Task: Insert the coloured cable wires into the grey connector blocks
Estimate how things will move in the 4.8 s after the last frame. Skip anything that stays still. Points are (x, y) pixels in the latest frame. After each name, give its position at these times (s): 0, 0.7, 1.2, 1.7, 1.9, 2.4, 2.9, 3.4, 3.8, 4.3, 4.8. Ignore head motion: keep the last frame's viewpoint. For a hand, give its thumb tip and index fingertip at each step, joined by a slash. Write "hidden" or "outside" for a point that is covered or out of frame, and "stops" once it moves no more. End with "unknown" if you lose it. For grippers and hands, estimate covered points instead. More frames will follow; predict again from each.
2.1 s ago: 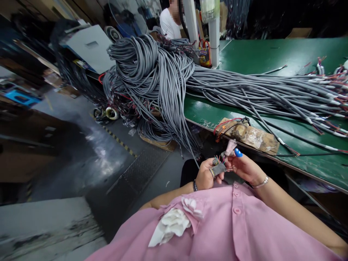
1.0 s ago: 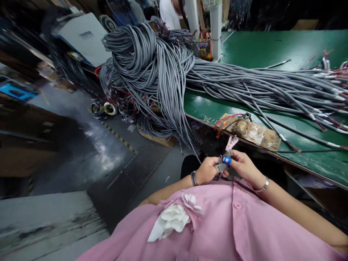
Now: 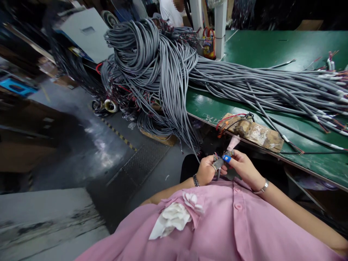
grey cable with coloured wire ends: (217, 158) (215, 157) (217, 159) (218, 160) (216, 158) (215, 156) (221, 154) (221, 152) (221, 153) stops
right hand: (225, 157)/(227, 160) (225, 159)/(228, 161) (223, 158)/(225, 159) (223, 157)/(225, 159) (224, 157)/(227, 159) (247, 143)/(237, 150) (238, 142)/(233, 147) (240, 137)/(230, 142) (245, 137)/(232, 144) (243, 139)/(232, 144) (242, 137)/(230, 141)

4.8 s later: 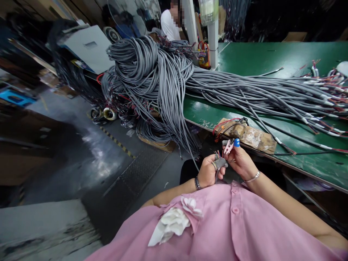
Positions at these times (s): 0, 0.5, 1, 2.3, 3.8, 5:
left hand: (225, 160)/(224, 165) (222, 160)/(221, 165) (222, 158)/(221, 162) (219, 164)/(219, 168) (225, 160)/(224, 165) (223, 161)/(219, 165)
right hand: (237, 140)/(226, 144) (234, 143)/(229, 148) (234, 143)/(228, 148) (224, 163)/(227, 165) (239, 139)/(226, 145) (236, 143)/(227, 148)

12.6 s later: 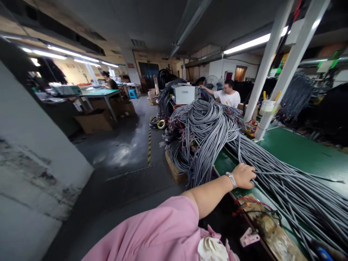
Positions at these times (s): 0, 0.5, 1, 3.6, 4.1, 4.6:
left hand: (254, 183)/(254, 179) (274, 178)/(272, 177) (275, 190)/(275, 187) (201, 142)/(201, 147) unknown

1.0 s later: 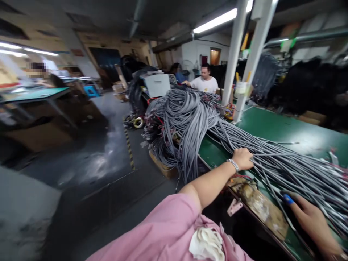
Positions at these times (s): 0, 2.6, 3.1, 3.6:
left hand: (252, 164)/(252, 162) (178, 136)/(180, 141) unknown

